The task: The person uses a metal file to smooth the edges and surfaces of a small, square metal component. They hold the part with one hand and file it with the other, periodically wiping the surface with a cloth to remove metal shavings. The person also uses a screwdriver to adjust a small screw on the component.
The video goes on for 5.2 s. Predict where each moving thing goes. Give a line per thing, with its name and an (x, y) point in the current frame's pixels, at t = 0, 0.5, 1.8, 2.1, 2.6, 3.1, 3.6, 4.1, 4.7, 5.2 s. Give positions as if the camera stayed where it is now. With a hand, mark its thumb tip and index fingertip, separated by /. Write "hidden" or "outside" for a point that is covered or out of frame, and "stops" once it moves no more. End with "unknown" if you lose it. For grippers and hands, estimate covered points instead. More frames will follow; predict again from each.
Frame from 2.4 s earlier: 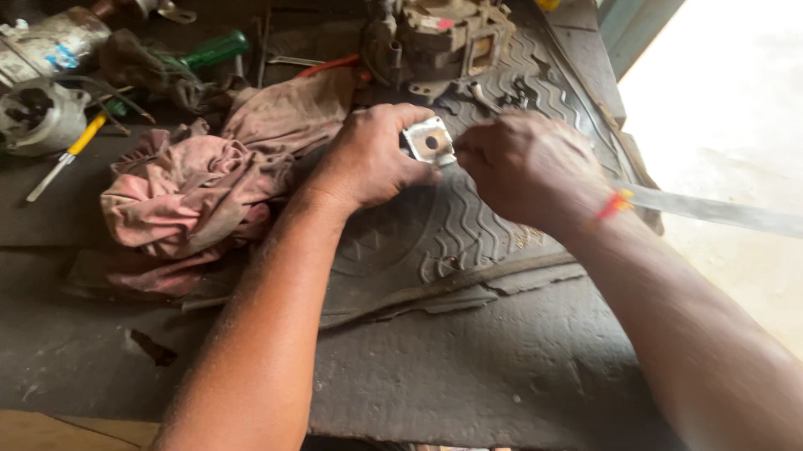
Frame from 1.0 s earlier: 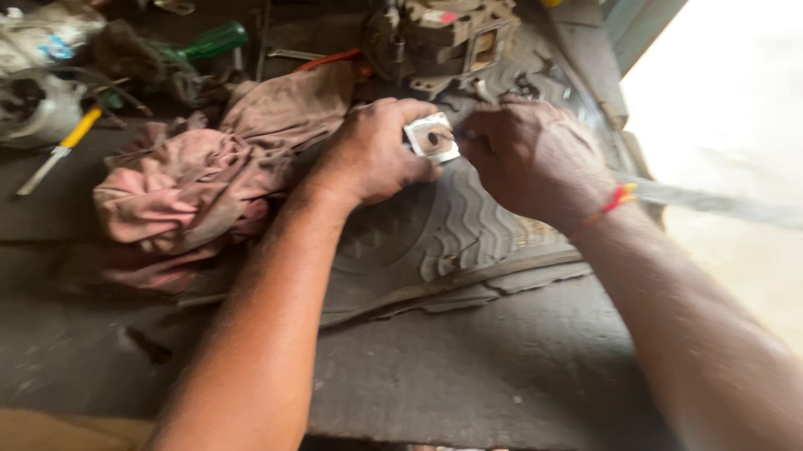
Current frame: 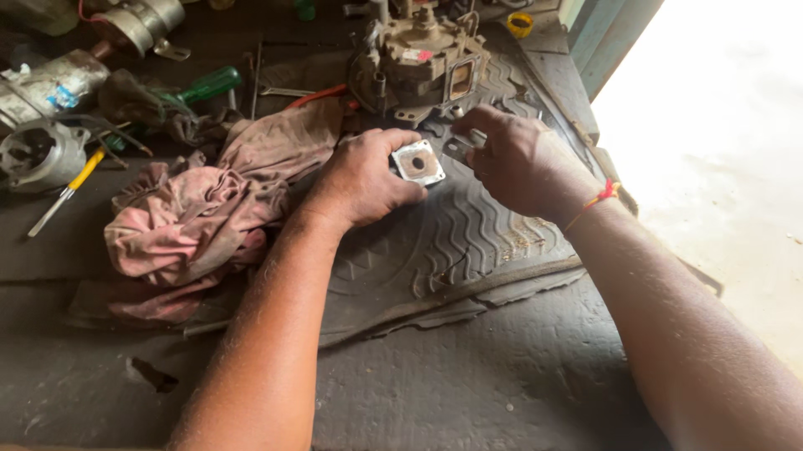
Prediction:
long flat metal file blade: (459, 149) (455, 157) (458, 173) (455, 174) (451, 160) (440, 171) (440, 169) (436, 160) (431, 164) (514, 61)
left hand: (424, 194)/(419, 136) (424, 194)/(415, 137) (426, 190)/(414, 145) (426, 187)/(415, 147) (430, 191)/(420, 151) (424, 185)/(417, 149) (430, 188)/(417, 144) (424, 184)/(418, 154) (426, 180)/(414, 152) (421, 189)/(413, 142)
right hand: (467, 151)/(454, 128) (462, 174)/(458, 152) (461, 185)/(453, 172) (458, 184)/(451, 175) (451, 164)/(451, 168) (446, 177)/(447, 177) (453, 170)/(456, 179) (440, 165)/(439, 158) (443, 169)/(446, 175) (497, 101)/(505, 71)

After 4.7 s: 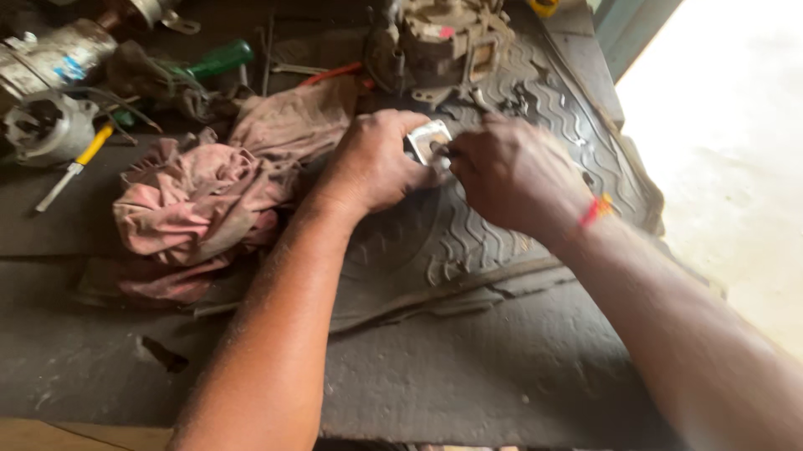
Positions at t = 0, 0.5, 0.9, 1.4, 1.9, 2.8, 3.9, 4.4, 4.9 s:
long flat metal file blade: (447, 152) (542, 45) (549, 50) (594, 126) (505, 92) (628, 107) (566, 79) (556, 81) (547, 75)
left hand: (441, 168)/(428, 139) (435, 177)/(429, 128) (438, 179)/(428, 122) (441, 182)/(430, 126) (441, 184)/(431, 125) (440, 182)/(432, 128) (440, 178)/(435, 139) stops
right hand: (460, 157)/(461, 163) (521, 87)/(531, 56) (546, 69)/(552, 50) (638, 31)/(657, 18) (493, 113)/(500, 119) (471, 153)/(471, 134) (461, 141)/(464, 132) (463, 146)/(469, 143) (470, 136)/(474, 130)

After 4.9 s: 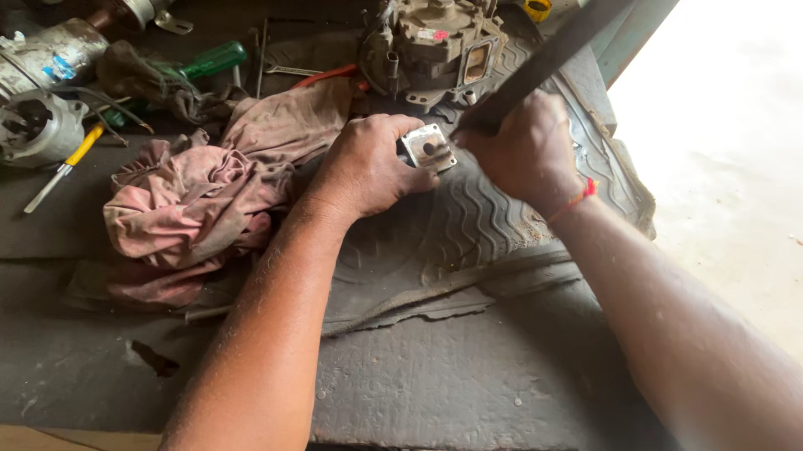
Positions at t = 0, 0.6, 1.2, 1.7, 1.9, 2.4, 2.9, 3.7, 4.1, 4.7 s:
long flat metal file blade: (540, 69) (553, 59) (540, 55) (538, 59) (543, 64) (536, 61) (551, 64) (556, 61) (546, 58) (522, 56)
left hand: (441, 177)/(428, 133) (431, 176)/(424, 131) (432, 175)/(423, 130) (426, 184)/(428, 127) (421, 184)/(424, 130) (425, 185)/(429, 128) (430, 185)/(431, 124) (438, 187)/(423, 126) stops
right hand: (463, 131)/(466, 126) (466, 127)/(465, 115) (460, 125)/(457, 111) (446, 134)/(445, 121) (453, 129)/(452, 122) (446, 135)/(448, 128) (453, 126)/(457, 120) (453, 113)/(455, 107) (449, 117)/(451, 110) (434, 120)/(434, 122)

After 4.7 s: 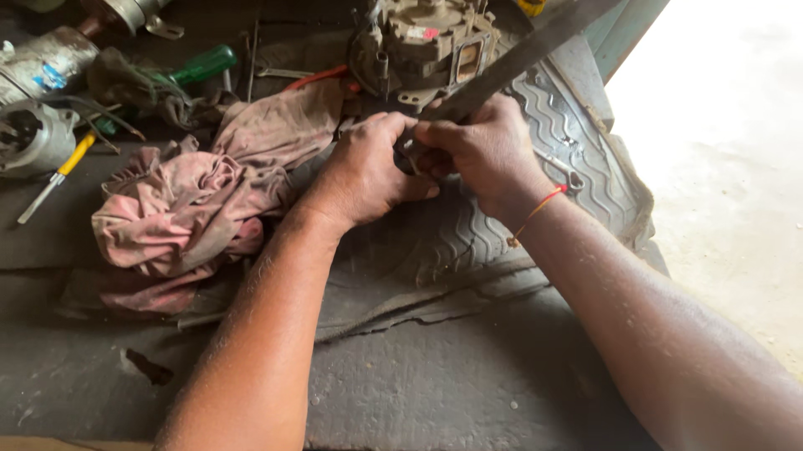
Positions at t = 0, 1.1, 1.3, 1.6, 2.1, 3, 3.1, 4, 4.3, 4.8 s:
small square metal component: (409, 158) (409, 155) (416, 154) (418, 156) (421, 164) (415, 160) (415, 157) (423, 154) (433, 154) (426, 153)
long flat metal file blade: (514, 63) (528, 60) (546, 65) (509, 65) (494, 77) (512, 78) (507, 77) (496, 83) (519, 75) (527, 74)
left hand: (431, 191)/(418, 136) (432, 191)/(420, 155) (429, 192)/(417, 145) (433, 192)/(419, 140) (433, 194)/(425, 130) (431, 195)/(435, 116) (433, 190)/(432, 119) (435, 201)/(430, 150) (435, 194)/(426, 134) (432, 187)/(425, 144)
right hand: (427, 126)/(428, 129) (429, 122)/(428, 128) (437, 112)/(434, 113) (430, 119)/(426, 115) (427, 147)/(425, 139) (434, 143)/(431, 128) (428, 153)/(425, 141) (434, 168)/(433, 153) (457, 147)/(453, 137) (437, 146)/(437, 130)

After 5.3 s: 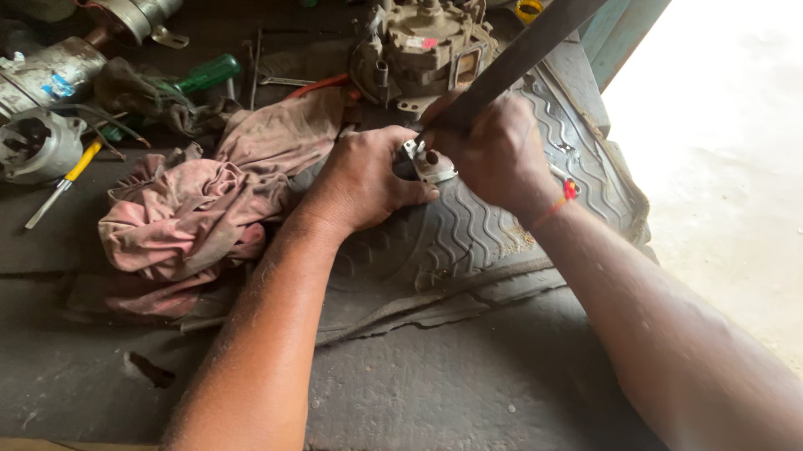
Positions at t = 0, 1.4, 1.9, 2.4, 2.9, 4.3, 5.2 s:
long flat metal file blade: (508, 69) (538, 62) (547, 65) (552, 67) (570, 65) (532, 66) (554, 78)
left hand: (434, 197)/(422, 151) (434, 196)/(417, 146) (433, 196)/(423, 138) (434, 198)/(423, 134) (429, 199)/(419, 141) (436, 196)/(423, 150) (430, 189)/(419, 135)
right hand: (431, 133)/(427, 120) (447, 119)/(446, 110) (459, 109)/(460, 98) (451, 120)/(452, 108) (450, 117)/(449, 109) (447, 124)/(447, 112) (462, 137)/(460, 126)

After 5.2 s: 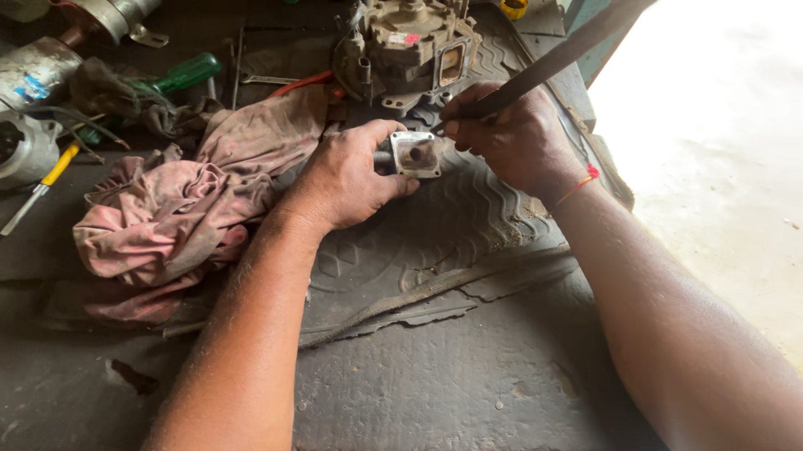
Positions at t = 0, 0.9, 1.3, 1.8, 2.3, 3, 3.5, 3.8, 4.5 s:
small square metal component: (415, 154) (419, 154) (416, 154) (416, 156) (413, 152) (414, 152) (400, 114) (410, 119) (440, 136)
long flat metal file blade: (540, 71) (537, 73) (537, 76) (529, 84) (511, 73) (548, 62) (488, 154) (484, 86) (484, 86)
dirty pink cloth: (189, 208) (189, 208) (189, 208) (189, 208) (189, 208) (189, 208) (189, 208) (189, 208) (145, 209)
left hand: (417, 186)/(405, 131) (417, 184)/(408, 140) (417, 184)/(407, 140) (418, 185)/(407, 139) (420, 188)/(405, 139) (419, 186)/(404, 134) (410, 151)/(383, 95) (421, 169)/(385, 98) (277, 97)/(277, 92)
right hand: (449, 133)/(446, 122) (450, 140)/(447, 127) (451, 149)/(446, 138) (452, 159)/(447, 148) (435, 147)/(434, 136) (471, 112)/(471, 115) (481, 111)/(496, 118) (440, 114)/(418, 119) (444, 103)/(431, 120)

